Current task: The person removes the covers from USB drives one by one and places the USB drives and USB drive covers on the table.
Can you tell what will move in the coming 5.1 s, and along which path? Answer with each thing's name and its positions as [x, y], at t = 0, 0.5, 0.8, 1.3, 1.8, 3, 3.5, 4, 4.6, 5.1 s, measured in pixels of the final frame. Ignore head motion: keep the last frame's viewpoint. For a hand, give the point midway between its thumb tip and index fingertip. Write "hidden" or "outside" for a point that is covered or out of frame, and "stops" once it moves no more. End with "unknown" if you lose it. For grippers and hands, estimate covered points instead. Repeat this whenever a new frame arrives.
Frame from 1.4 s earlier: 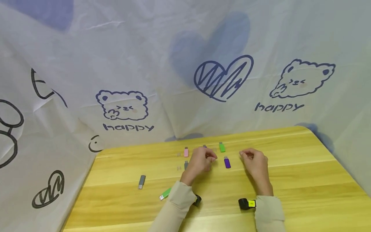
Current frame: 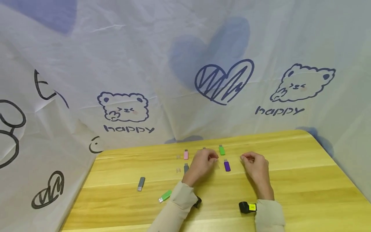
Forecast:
green USB drive: [166, 196] [166, 196] [166, 196] [166, 196] [166, 196] [164, 198] [170, 183] [181, 167] [182, 162] [183, 163]
clear plastic USB cap: [161, 200] [161, 200] [161, 200] [161, 200] [161, 200] [161, 201] [163, 184] [175, 166] [178, 160] [180, 161]
left hand: [214, 155] [196, 151] [180, 148] [161, 147] [150, 150] [148, 152] [152, 151] [166, 152] [177, 156] [179, 158]
right hand: [237, 154] [230, 153] [223, 152] [198, 159] [171, 176] [163, 196] [164, 183] [175, 166] [181, 160] [181, 161]

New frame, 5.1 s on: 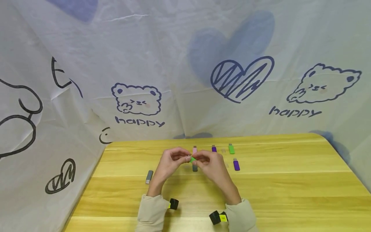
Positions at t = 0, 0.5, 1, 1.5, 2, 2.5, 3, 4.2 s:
green USB drive: [193, 160] [191, 160] [201, 157] [200, 163] [197, 178] stops
clear plastic USB cap: [190, 157] [189, 158] [172, 152] [172, 155] [171, 157] [173, 158] [177, 163] [188, 181]
left hand: [189, 155] [188, 154] [172, 150] [171, 153] [171, 156] [172, 156] [177, 161] [188, 177]
right hand: [191, 158] [190, 158] [199, 155] [198, 161] [194, 173] [194, 176] [195, 176] [203, 169]

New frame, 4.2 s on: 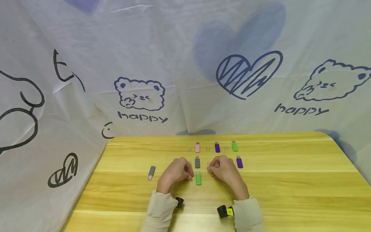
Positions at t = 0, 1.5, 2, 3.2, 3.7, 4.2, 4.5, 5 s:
gray USB drive: [152, 172] [152, 172] [151, 175] [163, 170] [179, 170] [197, 166] [204, 161] [206, 160]
clear plastic USB cap: [150, 178] [150, 178] [149, 178] [158, 170] [174, 171] [192, 164] [201, 159] [203, 157]
left hand: [191, 174] [142, 144] [134, 146] [137, 145] [144, 145] [159, 144] [174, 145] [197, 152]
right hand: [206, 166] [162, 168] [152, 173] [160, 168] [175, 171] [192, 163] [201, 159] [204, 157]

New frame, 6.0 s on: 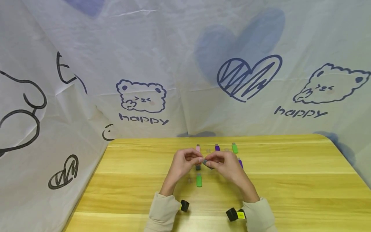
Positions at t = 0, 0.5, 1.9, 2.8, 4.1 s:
gray USB drive: [206, 162] [206, 163] [225, 167] [222, 181] [222, 182]
clear plastic USB cap: [203, 160] [203, 159] [191, 155] [201, 162] [213, 181]
left hand: [200, 156] [201, 156] [189, 151] [199, 159] [212, 175]
right hand: [203, 159] [204, 159] [220, 161] [220, 175] [240, 163]

